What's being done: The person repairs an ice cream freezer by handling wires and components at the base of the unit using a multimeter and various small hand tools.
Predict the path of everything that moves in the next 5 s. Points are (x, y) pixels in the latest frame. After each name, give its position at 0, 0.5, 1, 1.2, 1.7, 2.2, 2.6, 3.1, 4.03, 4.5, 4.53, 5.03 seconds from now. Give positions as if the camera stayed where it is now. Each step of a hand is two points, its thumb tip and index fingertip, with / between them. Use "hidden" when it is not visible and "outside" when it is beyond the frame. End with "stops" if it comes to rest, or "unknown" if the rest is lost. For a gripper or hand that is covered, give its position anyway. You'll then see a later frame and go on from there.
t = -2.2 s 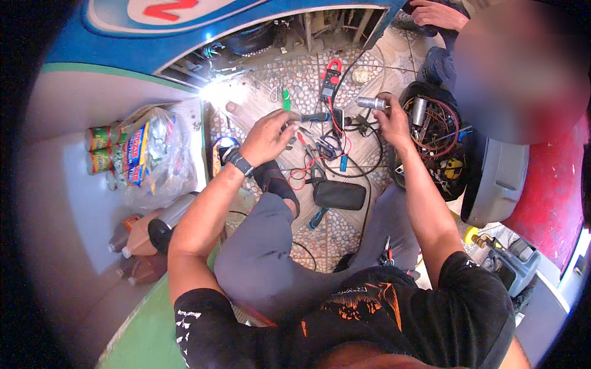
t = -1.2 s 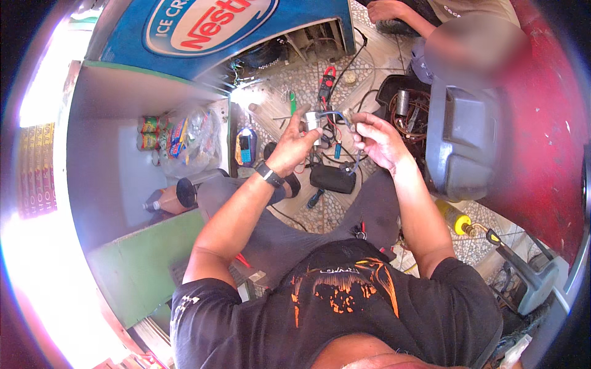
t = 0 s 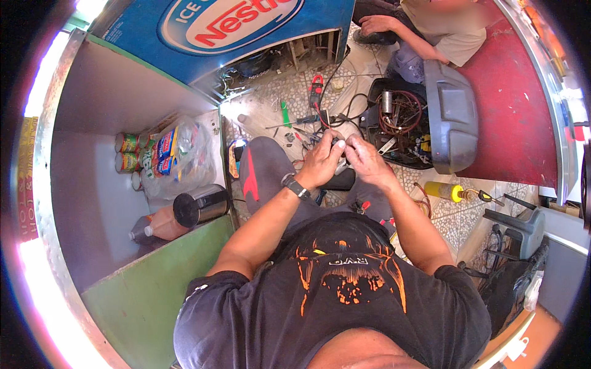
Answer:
silver cylindrical capacitor with wires: (341, 166) (324, 160) (312, 156) (310, 155) (316, 183) (354, 154) hidden hidden (357, 97) (350, 103) (351, 103) hidden
small black relay: (336, 142) hidden hidden hidden hidden hidden hidden (224, 78) (243, 109) (249, 118) (255, 121) (278, 112)
left hand: (341, 143)/(340, 138) (334, 134)/(337, 134) (325, 119)/(328, 117) (322, 122)/(324, 120) (326, 115)/(329, 120) (244, 106)/(250, 104) (327, 135)/(331, 137) (252, 72)/(251, 65) (128, 282)/(70, 232) (232, 126)/(255, 108) (237, 126)/(258, 108) (276, 116)/(282, 107)
right hand: (346, 150)/(348, 148) (338, 144)/(344, 143) (325, 135)/(329, 139) (326, 139)/(336, 137) (327, 128)/(327, 127) (384, 124)/(380, 128) (365, 123)/(369, 130) (368, 120)/(367, 123) (357, 84)/(359, 80) (362, 91)/(364, 88) (363, 92)/(365, 88) (351, 99)/(360, 87)

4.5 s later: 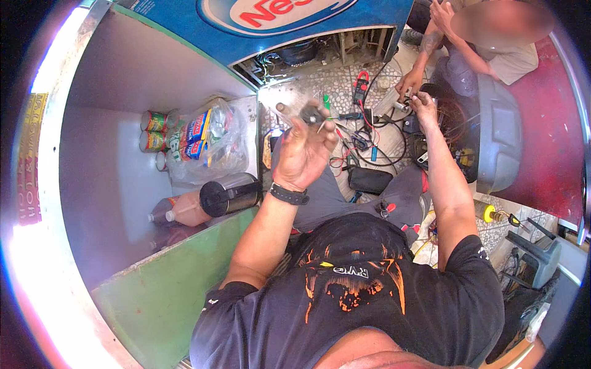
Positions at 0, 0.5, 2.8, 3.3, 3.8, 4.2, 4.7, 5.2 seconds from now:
silver cylindrical capacitor with wires: (402, 107) hidden (424, 32) stops
small black relay: (312, 116) (335, 109) hidden hidden hidden hidden hidden hidden
left hand: (291, 120)/(316, 102) (333, 113)/(339, 104) unknown
right hand: (412, 96)/(414, 92) (403, 103)/(413, 92) (403, 106)/(407, 107) (474, 118)/(472, 112) unknown

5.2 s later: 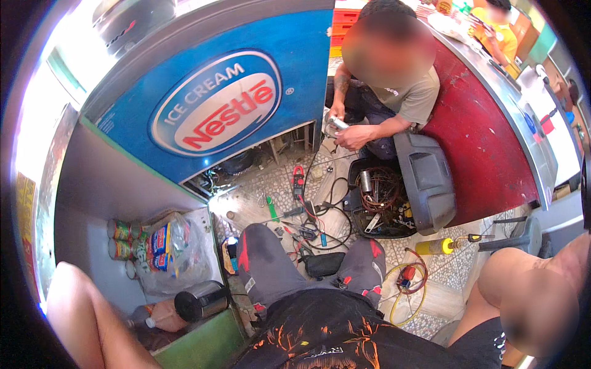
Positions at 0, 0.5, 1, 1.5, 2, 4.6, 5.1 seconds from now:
left hand: (226, 295)/(233, 271) (224, 296)/(233, 273) outside (286, 216)/(286, 211) (205, 19)/(193, 5) (228, 128)/(232, 126) (328, 233)/(328, 234)
right hand: (492, 300)/(492, 293) (500, 300)/(502, 292) (510, 215)/(514, 202) (381, 261)/(378, 250) (320, 111)/(323, 104) unknown

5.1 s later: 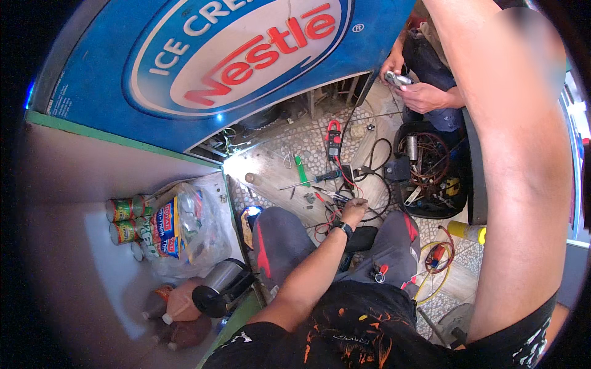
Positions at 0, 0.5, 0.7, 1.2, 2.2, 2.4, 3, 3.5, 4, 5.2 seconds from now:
left hand: (366, 202)/(366, 202) (357, 182)/(337, 173) (357, 178)/(341, 168) (347, 180)/(338, 171) (354, 179)/(346, 171) (333, 160)/(328, 163) (262, 112)/(269, 115) (261, 112)/(270, 117) (272, 113)/(269, 114) (287, 114)/(288, 109)

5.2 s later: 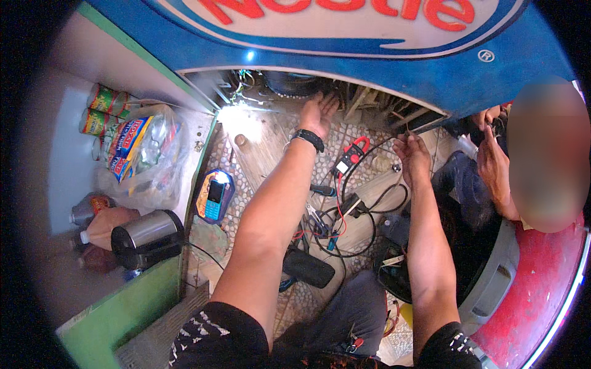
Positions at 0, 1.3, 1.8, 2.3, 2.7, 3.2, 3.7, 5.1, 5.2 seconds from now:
left hand: (317, 97)/(322, 93) (325, 82)/(328, 79) (332, 82)/(334, 79) (336, 79)/(338, 77) (328, 83)/(332, 81) (339, 90)/(335, 83) (345, 89)/(343, 83) (336, 90)/(337, 84) (342, 92)/(344, 88)
right hand: (409, 138)/(406, 133) (367, 246)/(368, 240) stops

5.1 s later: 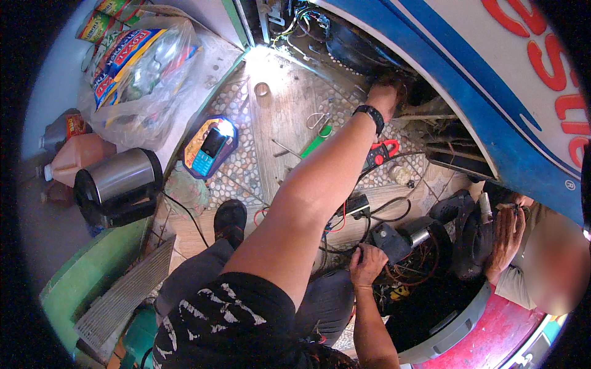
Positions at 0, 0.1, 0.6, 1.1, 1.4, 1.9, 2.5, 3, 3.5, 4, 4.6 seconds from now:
left hand: (399, 85)/(402, 80) (404, 91)/(407, 87) (415, 97)/(413, 100) (406, 95)/(403, 95) (366, 93)/(364, 96) (320, 33)/(322, 32) (329, 53)/(329, 45) (302, 156)/(309, 152) (340, 60)/(333, 61) (350, 51)/(346, 49) (361, 44)/(349, 41)

